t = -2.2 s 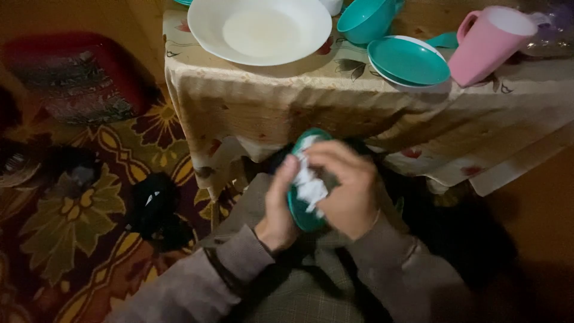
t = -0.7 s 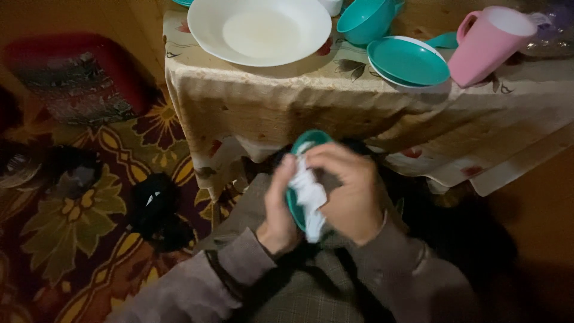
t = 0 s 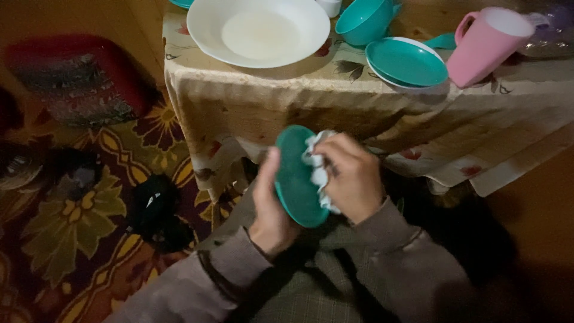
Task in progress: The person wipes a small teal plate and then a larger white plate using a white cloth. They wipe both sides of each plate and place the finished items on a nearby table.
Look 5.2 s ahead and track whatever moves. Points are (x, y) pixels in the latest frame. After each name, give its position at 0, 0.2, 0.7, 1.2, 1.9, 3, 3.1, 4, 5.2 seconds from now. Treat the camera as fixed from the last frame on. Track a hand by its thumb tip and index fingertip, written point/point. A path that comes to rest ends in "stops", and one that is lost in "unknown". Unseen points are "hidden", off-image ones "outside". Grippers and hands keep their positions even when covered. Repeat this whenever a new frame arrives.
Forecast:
small teal plate: (301, 176) (280, 155) (274, 155) (277, 153) (249, 142) (269, 151) (286, 169) (266, 150) (289, 165)
white wiping cloth: (320, 170) (293, 216) (283, 197) (274, 165) (286, 146) (307, 125) (314, 124) (311, 131) (285, 146)
left hand: (271, 142)/(311, 140) (246, 134)/(276, 130) (242, 142)/(271, 134) (237, 131)/(269, 146) (206, 123)/(244, 120) (224, 123)/(263, 115) (254, 134)/(285, 130) (222, 123)/(266, 119) (249, 136)/(283, 134)
right hand: (319, 161)/(312, 156) (283, 199)/(271, 193) (288, 194)/(268, 174) (271, 205)/(256, 175) (281, 207)/(266, 161) (280, 192)/(281, 141) (280, 191)/(283, 140) (289, 179)/(285, 147) (266, 228)/(254, 174)

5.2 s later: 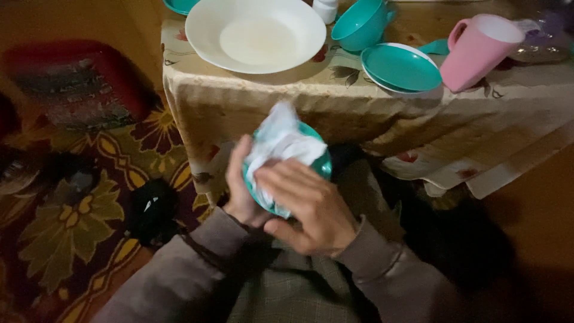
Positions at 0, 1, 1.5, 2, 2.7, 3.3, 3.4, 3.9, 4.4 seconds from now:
small teal plate: (287, 169) (284, 163) (286, 164) (254, 148) (392, 71) (368, 85) (339, 127) (303, 174) (311, 169)
white wiping cloth: (283, 151) (281, 150) (280, 150) (294, 153) (420, 87) (361, 136) (344, 150) (325, 167) (329, 149)
left hand: (247, 140)/(281, 139) (242, 132)/(279, 129) (247, 136)/(278, 136) (213, 130)/(241, 125) (245, 118)/(233, 91) (241, 109)/(221, 63) (251, 107)/(230, 59) (308, 183)/(300, 158) (307, 169)/(312, 156)
right hand: (264, 232)/(252, 179) (263, 232)/(250, 182) (257, 237)/(248, 181) (270, 199)/(264, 173) (404, 109)/(385, 100) (388, 122)/(378, 100) (380, 129)/(364, 99) (338, 149)/(328, 133) (341, 142)/(334, 149)

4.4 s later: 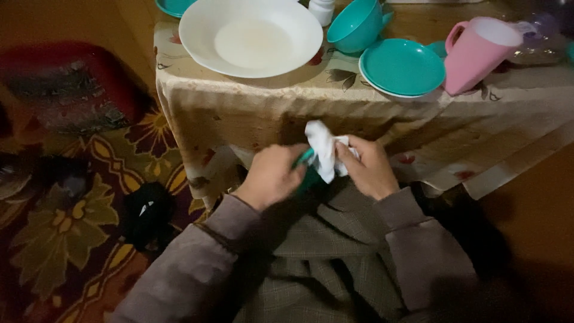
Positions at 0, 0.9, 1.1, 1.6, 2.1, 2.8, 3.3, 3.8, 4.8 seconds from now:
small teal plate: (308, 170) (311, 164) (310, 156) (313, 115) (400, 65) stops
white wiping cloth: (326, 150) (305, 195) (297, 194) (335, 144) (400, 94) (395, 99) (326, 135) (295, 164) (332, 138)
large white plate: (251, 36) (251, 36) (251, 36) (251, 36) (251, 36) (250, 52) (297, 96) (299, 94) (308, 165)
left hand: (304, 170)/(309, 158) (297, 149)/(313, 148) (288, 142)/(305, 132) (274, 108)/(280, 97) (259, 109)/(250, 73) (248, 111)/(251, 97) (249, 149)/(258, 138) (229, 129)/(212, 101) (253, 124)/(268, 131)
right hand: (338, 143)/(331, 151) (324, 159)/(307, 120) (321, 164)/(294, 147) (349, 148)/(333, 143) (413, 102)/(405, 78) (412, 105)/(408, 83) (342, 139)/(323, 119) (317, 158)/(293, 153) (342, 144)/(340, 139)

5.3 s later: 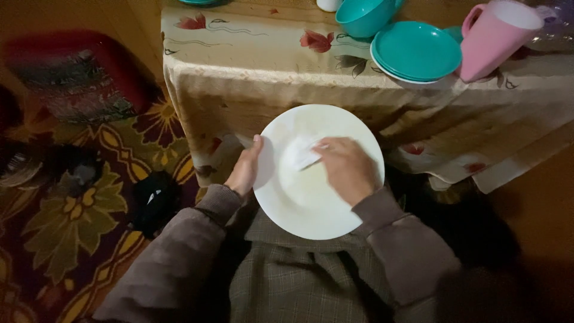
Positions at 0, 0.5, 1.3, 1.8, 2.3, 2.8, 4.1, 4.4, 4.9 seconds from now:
white wiping cloth: (303, 153) (287, 166) (293, 158) (309, 154) (320, 153) (329, 150) (269, 164) (326, 115) (324, 114)
large white plate: (318, 171) (311, 182) (315, 188) (314, 188) (313, 184) (314, 177) (318, 177) stops
left hand: (267, 130)/(281, 145) (260, 125)/(278, 138) (273, 128)/(290, 138) (274, 129)/(289, 139) (270, 128)/(283, 130) (271, 126)/(285, 131) (264, 121)/(288, 133) (259, 119)/(292, 127) (261, 118)/(292, 124)
right hand: (326, 157)/(317, 151) (307, 170)/(300, 170) (310, 168)/(303, 163) (326, 163)/(318, 162) (336, 158)/(329, 157) (343, 157)/(335, 153) (265, 202)/(267, 169) (317, 153)/(325, 117) (315, 152)/(323, 118)

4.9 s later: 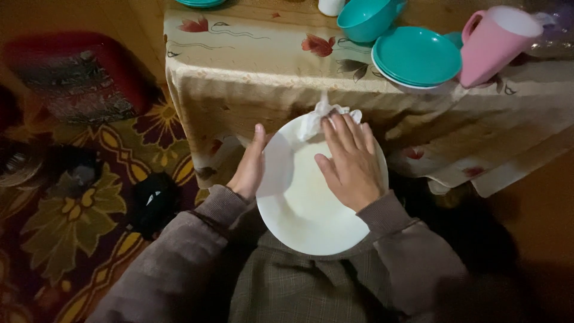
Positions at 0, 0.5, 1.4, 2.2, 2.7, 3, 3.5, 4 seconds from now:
white wiping cloth: (326, 118) (336, 108) (286, 197) (306, 151) (314, 151) (311, 187) (290, 192) (290, 150)
large white plate: (322, 183) (322, 184) (317, 174) (310, 156) (317, 168) (304, 151) (309, 150) (322, 163)
left hand: (263, 122)/(293, 128) (268, 122)/(295, 128) (268, 119)/(282, 142) (243, 107)/(270, 115) (252, 113)/(277, 125) (235, 102)/(267, 112) (236, 102)/(258, 119) (249, 115)/(272, 137)
right hand: (316, 156)/(324, 122) (323, 151)/(334, 117) (286, 201)/(283, 202) (319, 158)/(317, 149) (330, 156)/(324, 151) (322, 185)/(314, 187) (308, 186)/(296, 192) (294, 176)/(281, 154)

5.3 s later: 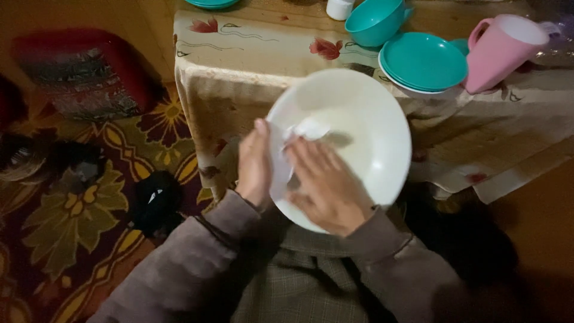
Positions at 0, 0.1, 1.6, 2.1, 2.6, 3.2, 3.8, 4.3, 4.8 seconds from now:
white wiping cloth: (296, 139) (322, 124) (321, 124) (280, 146) (263, 160) (332, 113) (365, 96) (335, 107) (286, 134)
large white plate: (337, 151) (347, 163) (279, 96) (274, 88) (279, 97) (301, 84) (285, 82) (284, 89) (269, 83)
left hand: (263, 116)/(294, 124) (274, 118)/(304, 127) (186, 89)/(202, 76) (177, 91)/(191, 78) (191, 92)/(201, 82) (284, 132)/(286, 107) (227, 106)/(234, 98) (227, 100)/(236, 96) (219, 108)/(219, 103)
right hand: (280, 194)/(288, 147) (293, 173)/(306, 127) (326, 167)/(313, 136) (290, 180)/(271, 160) (269, 197)/(254, 168) (328, 150)/(320, 138) (358, 144)/(348, 106) (338, 161)/(324, 119) (286, 188)/(272, 151)

